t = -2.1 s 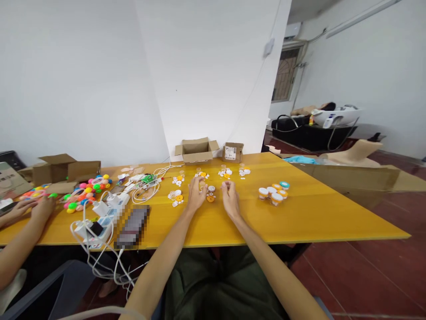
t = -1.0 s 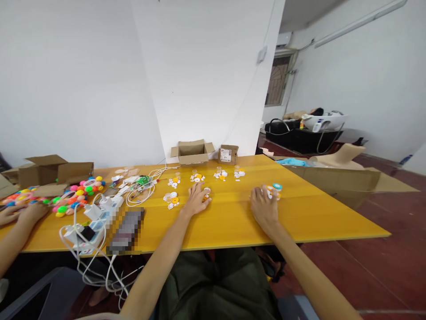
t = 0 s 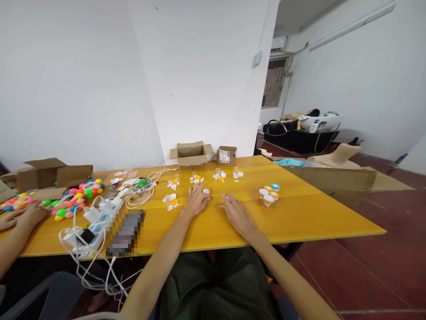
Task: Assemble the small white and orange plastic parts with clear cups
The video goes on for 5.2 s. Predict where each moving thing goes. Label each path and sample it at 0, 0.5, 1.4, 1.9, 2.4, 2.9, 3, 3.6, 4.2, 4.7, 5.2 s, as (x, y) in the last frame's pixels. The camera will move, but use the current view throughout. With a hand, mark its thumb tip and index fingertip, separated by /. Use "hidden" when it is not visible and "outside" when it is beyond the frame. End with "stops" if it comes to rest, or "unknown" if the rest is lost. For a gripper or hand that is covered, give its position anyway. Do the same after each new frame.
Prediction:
small clear jar with white end and orange contents: (225, 198) (224, 200) (220, 201) (220, 201) (220, 199) (214, 200) stops
left hand: (207, 198)/(211, 198) (206, 197)/(210, 198) (207, 197)/(212, 198) (209, 199)/(212, 198) (210, 197)/(215, 190) (214, 205)/(215, 201) (214, 205)/(214, 202) (215, 206)/(213, 204) stops
right hand: (224, 205)/(218, 196) (223, 207)/(213, 197) (223, 206)/(215, 195) (223, 207)/(214, 194) (217, 205)/(216, 197) (212, 206)/(216, 200) (212, 207)/(215, 201) (214, 203)/(213, 198) stops

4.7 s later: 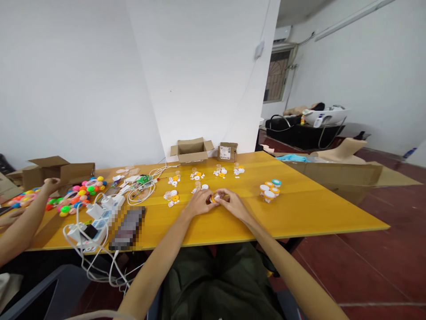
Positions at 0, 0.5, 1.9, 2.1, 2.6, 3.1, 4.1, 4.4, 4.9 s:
small clear jar with white end and orange contents: (216, 198) (216, 198) (216, 198) (215, 198) (216, 197) (216, 197) (214, 197) (212, 193) (207, 188)
left hand: (218, 202)/(213, 202) (217, 202)/(213, 202) (218, 202)/(215, 200) (218, 202)/(215, 201) (217, 201)/(215, 201) (218, 201)/(216, 200) (217, 200)/(216, 197) (215, 196)/(216, 192) (210, 188)/(211, 188)
right hand: (214, 199)/(214, 194) (214, 200)/(213, 194) (215, 198)/(212, 193) (214, 198)/(213, 195) (214, 198)/(212, 194) (215, 198)/(212, 194) (214, 197)/(214, 197) (214, 193)/(213, 195) (210, 187)/(209, 189)

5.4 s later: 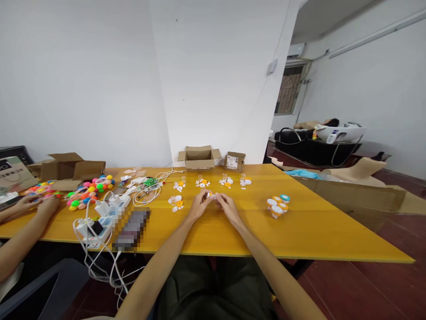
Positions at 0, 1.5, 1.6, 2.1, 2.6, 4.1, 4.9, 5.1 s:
small clear jar with white end and orange contents: (212, 197) (212, 197) (212, 197) (212, 197) (211, 197) (215, 204) stops
small clear plastic cup: hidden hidden hidden hidden (222, 195) (230, 192) stops
left hand: (214, 196)/(214, 196) (213, 195)/(212, 198) (213, 195)/(212, 198) (213, 195)/(212, 199) (213, 194)/(211, 196) (223, 210)/(217, 203) (223, 213)/(217, 207) (223, 213)/(217, 208)
right hand: (216, 194)/(214, 202) (212, 198)/(212, 197) (212, 198)/(212, 197) (212, 199)/(212, 198) (218, 193)/(220, 196) (216, 204)/(214, 205) (218, 207)/(216, 210) (218, 207)/(216, 211)

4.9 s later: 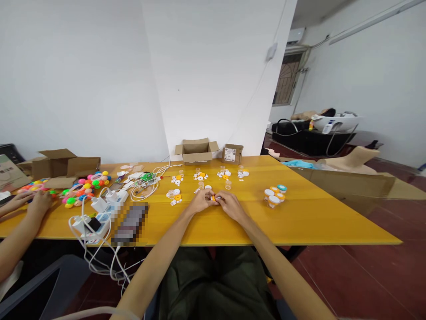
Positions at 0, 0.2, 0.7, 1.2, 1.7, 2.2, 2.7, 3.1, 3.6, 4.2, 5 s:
small white plastic parts: hidden hidden hidden (226, 190) (228, 190) (218, 194) (216, 191) (217, 191) (218, 193) (220, 189) (216, 192)
left hand: (221, 205)/(215, 200) (221, 205)/(214, 200) (221, 204)/(215, 199) (222, 205)/(218, 198) (220, 207)/(221, 199) (219, 196)/(220, 193) (219, 192)/(216, 193) (220, 193)/(219, 193) (220, 196)/(220, 194) (217, 194)/(219, 192) (217, 195)/(219, 192)
right hand: (216, 199)/(214, 203) (216, 199)/(214, 203) (216, 195)/(214, 198) (222, 191)/(219, 191) (223, 189)/(220, 186) (214, 196)/(215, 191) (216, 193)/(214, 195) (217, 191)/(214, 195) (219, 190)/(220, 199) (222, 187)/(220, 197) (217, 192)/(213, 194)

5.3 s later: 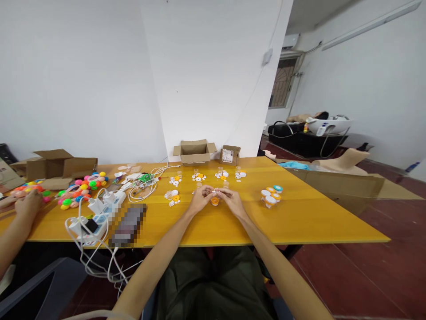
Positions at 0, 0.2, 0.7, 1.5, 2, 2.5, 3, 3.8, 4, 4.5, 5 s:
right hand: (215, 193)/(213, 192) (214, 194)/(212, 192) (215, 191)/(213, 197) (216, 190)/(216, 198) (217, 190)/(216, 198) (217, 189)/(216, 199) (217, 189)/(217, 198) (217, 189)/(215, 197) (218, 188)/(217, 197) (225, 188)/(222, 193) (228, 188)/(224, 193)

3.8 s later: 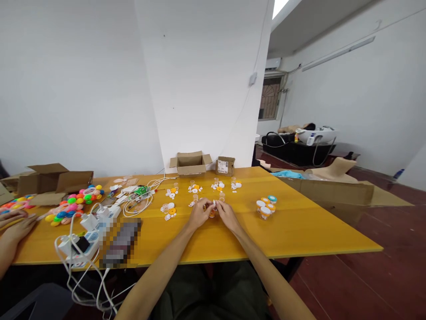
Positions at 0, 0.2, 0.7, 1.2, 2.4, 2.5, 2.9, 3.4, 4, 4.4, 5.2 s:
small clear jar with white end and orange contents: (212, 214) (212, 214) (212, 214) (212, 214) (211, 207) (211, 207) (213, 208) (213, 207) (216, 206) (220, 210) (224, 213)
left hand: (213, 206)/(214, 208) (213, 206)/(214, 204) (213, 203)/(217, 202) (214, 206)/(219, 207) (217, 211)/(218, 205) (218, 211)/(218, 205) (217, 211)/(215, 203) (217, 211)/(216, 203) (214, 205)/(214, 199) (213, 205)/(214, 205) (214, 214)/(218, 210)
right hand: (213, 200)/(213, 209) (215, 200)/(214, 209) (222, 199)/(219, 205) (226, 199)/(221, 204) (213, 202)/(211, 207) (213, 202)/(210, 206) (214, 202)/(211, 207) (214, 203)/(211, 205) (214, 202)/(214, 205) (218, 203)/(218, 208) (223, 210)/(220, 213)

